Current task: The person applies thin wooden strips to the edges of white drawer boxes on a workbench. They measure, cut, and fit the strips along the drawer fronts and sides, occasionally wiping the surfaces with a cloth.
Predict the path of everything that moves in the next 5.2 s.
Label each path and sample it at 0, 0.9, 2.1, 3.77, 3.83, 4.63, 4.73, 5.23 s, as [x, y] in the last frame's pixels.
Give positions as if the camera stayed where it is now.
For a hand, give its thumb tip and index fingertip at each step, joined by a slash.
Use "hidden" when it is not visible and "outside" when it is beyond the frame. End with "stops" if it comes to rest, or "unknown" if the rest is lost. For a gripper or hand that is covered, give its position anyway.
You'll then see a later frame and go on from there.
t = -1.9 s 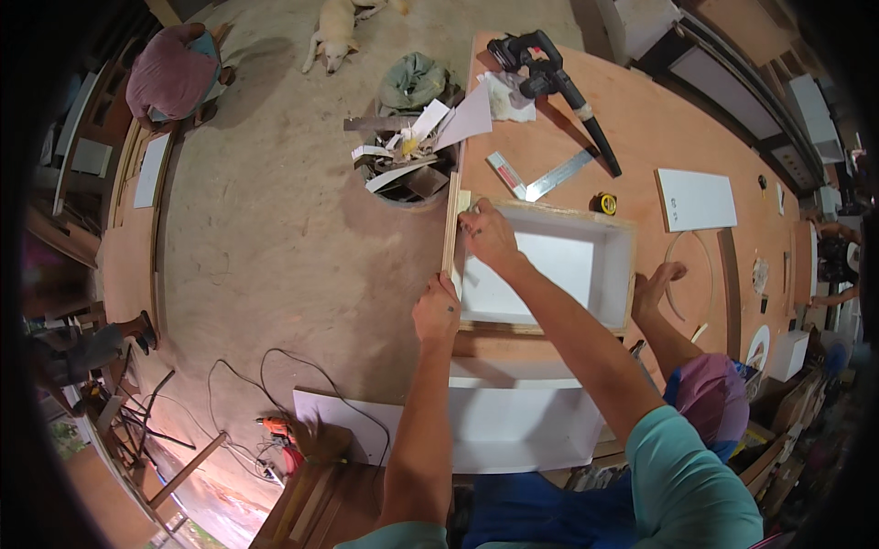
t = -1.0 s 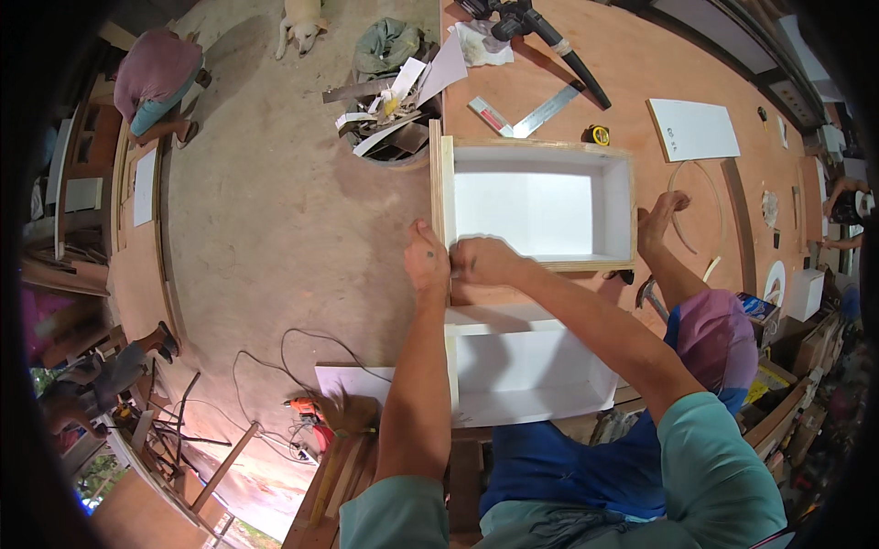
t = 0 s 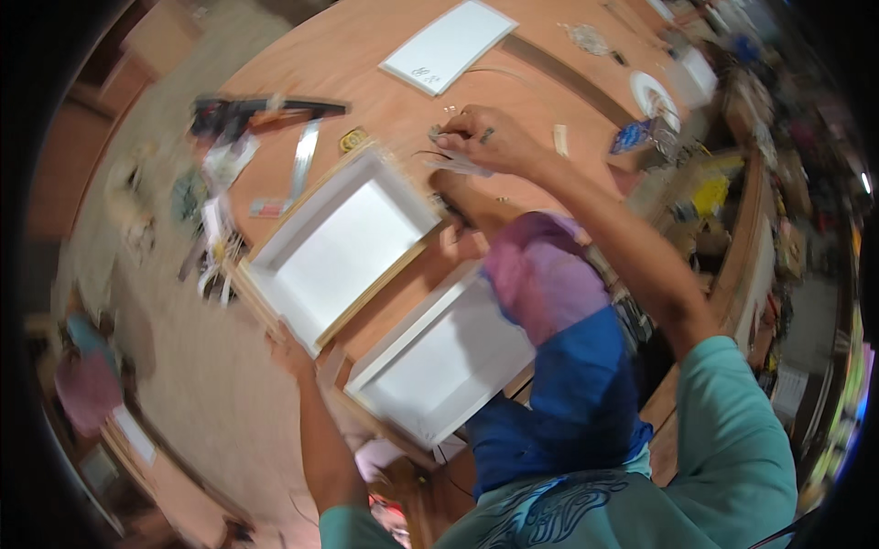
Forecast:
short cream edge banding strip: [560, 141] [581, 155] [598, 121] [578, 183] [570, 181] [464, 182] [431, 267] [437, 308]
left hand: [280, 321]/[269, 324] [332, 355]/[309, 340] [379, 337]/[364, 328] [440, 341]/[429, 326] [438, 344]/[427, 329] [415, 278]/[415, 241] [365, 280]/[375, 238] [403, 278]/[369, 251]
right hand: [449, 145]/[452, 143] [591, 209]/[597, 201] [626, 168]/[615, 171] [526, 162]/[539, 141] [546, 175]/[564, 155] [544, 227]/[516, 219] [525, 289]/[488, 271] [474, 285]/[459, 242]

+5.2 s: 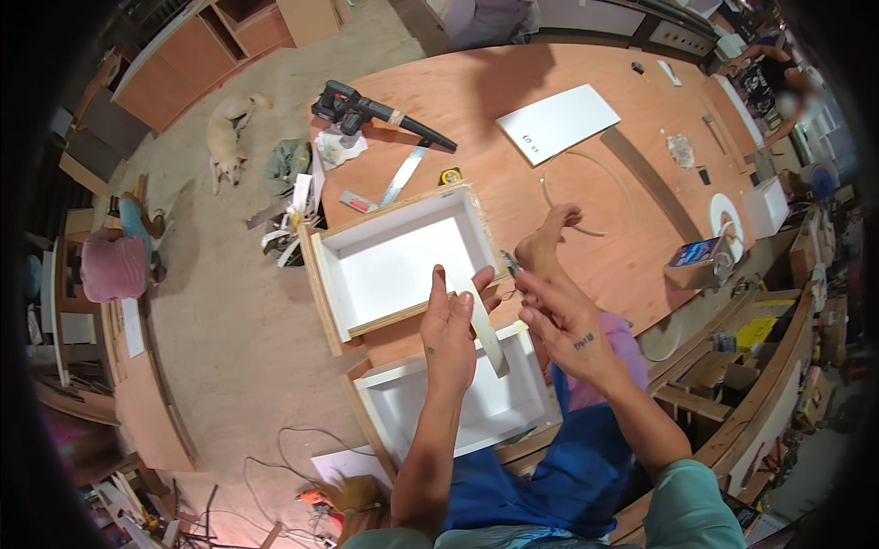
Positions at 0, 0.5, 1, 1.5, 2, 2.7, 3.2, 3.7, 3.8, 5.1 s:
short cream edge banding strip: [482, 324] [532, 247] [531, 235] [515, 230] [494, 234] stops
left hand: [464, 293]/[444, 264] [509, 298]/[497, 273] [530, 302]/[527, 298] [528, 303]/[529, 300] [518, 304]/[522, 306] [517, 302]/[522, 305] [516, 299]/[518, 304] [514, 298]/[518, 303] [513, 298]/[517, 304] [514, 305]/[516, 310]
right hand: [519, 320]/[520, 282] [536, 184]/[543, 180] [509, 181]/[512, 181] [489, 182]/[489, 186] [474, 187]/[472, 185] stops

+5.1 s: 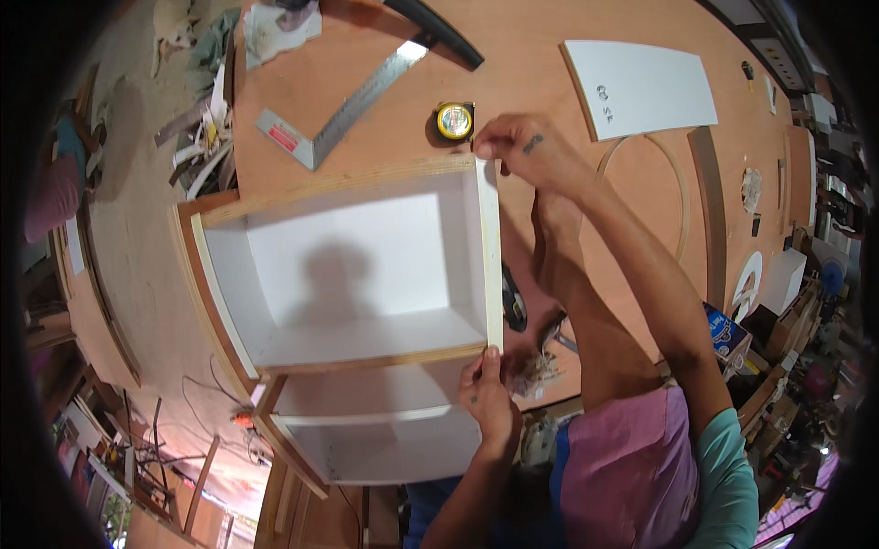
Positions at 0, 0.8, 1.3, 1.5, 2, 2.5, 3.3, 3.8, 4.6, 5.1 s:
short cream edge banding strip: [492, 253] [492, 250] [492, 250] [497, 252] [492, 249] [493, 250] [490, 255] [490, 234] stops
left hand: [490, 352]/[490, 353] [492, 352]/[488, 352] [492, 356]/[492, 355] [499, 361]/[499, 358] [492, 354]/[492, 352] [491, 352]/[491, 351] [491, 360]/[480, 359] [497, 276]/[479, 267] stops
right hand: [481, 146]/[481, 143] [477, 135]/[481, 136] [480, 140]/[478, 138] [475, 137]/[478, 137] [475, 138]/[478, 137] [478, 139]/[477, 136] [478, 151]/[475, 147] [488, 147]/[486, 147] [484, 206]/[483, 164] [475, 174]/[474, 153]

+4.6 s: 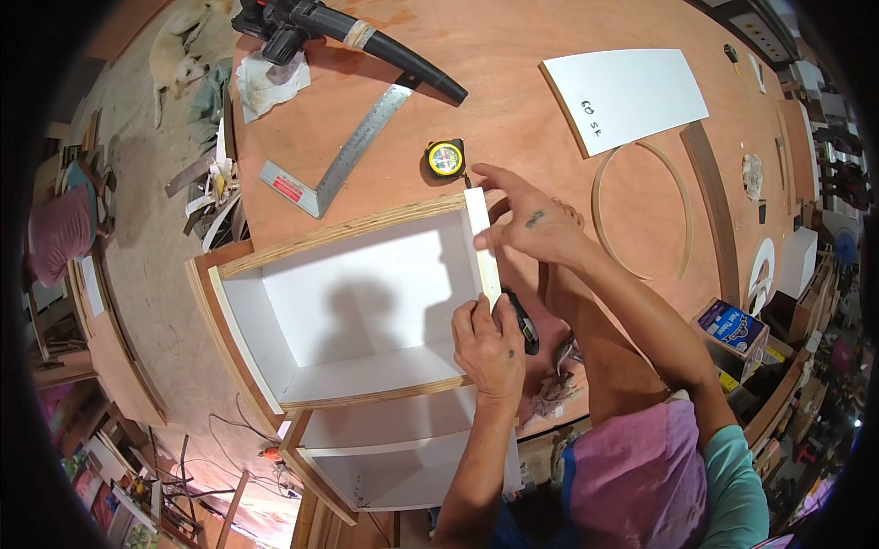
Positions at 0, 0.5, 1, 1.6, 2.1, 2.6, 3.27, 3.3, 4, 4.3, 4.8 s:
short cream edge banding strip: [489, 272] [491, 271] [489, 280] [484, 283] [495, 294] stops
crumpled wiping rag: [555, 393] [555, 393] [555, 393] [555, 393] [607, 374] [666, 349] [499, 293] [498, 292] [504, 304] [494, 218] [494, 188]
left hand: [504, 302]/[487, 299] [503, 301]/[490, 299] [487, 314]/[476, 318] [490, 358]/[476, 356] [497, 370]/[500, 364] [331, 383]/[300, 372] [222, 307]/[246, 318] [222, 306]/[246, 318] [224, 308]/[245, 319] [229, 306]/[250, 315] [231, 305]/[250, 317]
right hand: [483, 241]/[479, 200] [472, 211]/[469, 191] [478, 249]/[483, 203] [629, 272]/[629, 257] [625, 227]/[593, 223] [654, 375]/[672, 348] [503, 323]/[499, 306] [503, 321]/[499, 306] [501, 314]/[502, 307] [507, 236]/[499, 225] [497, 210]/[499, 202]

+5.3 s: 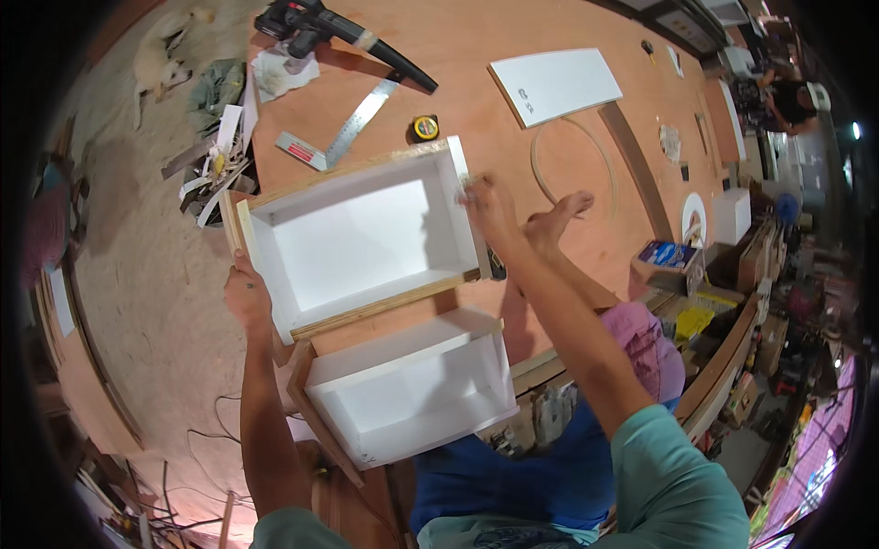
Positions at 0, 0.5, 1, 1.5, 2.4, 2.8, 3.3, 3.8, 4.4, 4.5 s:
crumpled wiping rag: [470, 191] [480, 252] [501, 261] [449, 153] [515, 309] stops
right hand: [465, 197]/[466, 191] [480, 258]/[479, 244] [504, 269]/[504, 256] [455, 164]/[455, 151] [502, 273]/[499, 269] [503, 264]/[506, 263] [468, 267]/[468, 267] [459, 256]/[466, 253] [441, 181]/[449, 172] [441, 165]/[447, 155]

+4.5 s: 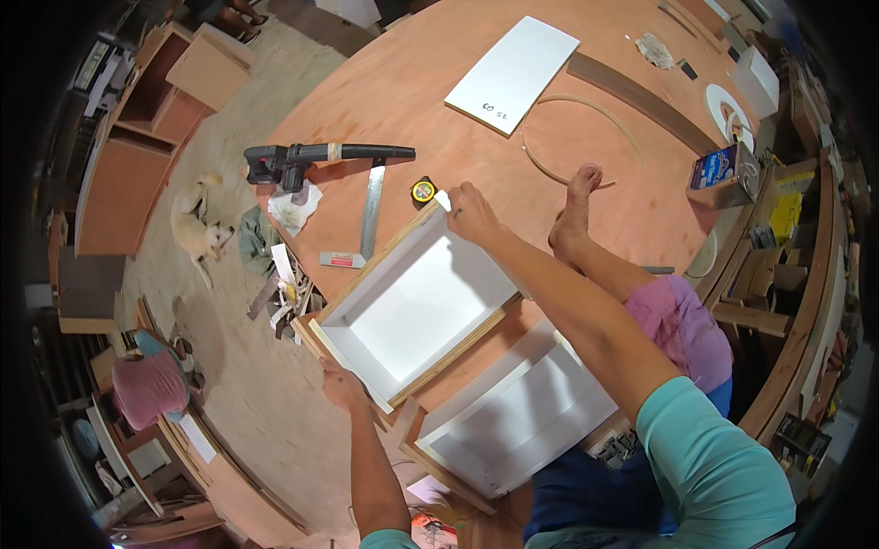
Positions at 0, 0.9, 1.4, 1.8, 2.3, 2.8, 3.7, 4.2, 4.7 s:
left hand: [323, 359]/[340, 367] [328, 352]/[347, 361] [327, 350]/[346, 360] [328, 350]/[347, 359] [331, 349]/[348, 356] [331, 355]/[312, 351] [474, 279]/[492, 266] [443, 265]/[451, 236] [463, 270]/[462, 240]
right hand: [453, 214]/[454, 202] [526, 272]/[534, 268] [526, 269]/[531, 264] [518, 267]/[531, 262] [531, 269]/[534, 268] [524, 290]/[525, 285] [496, 301]/[495, 297] [521, 235]/[529, 223] [536, 192]/[535, 191]

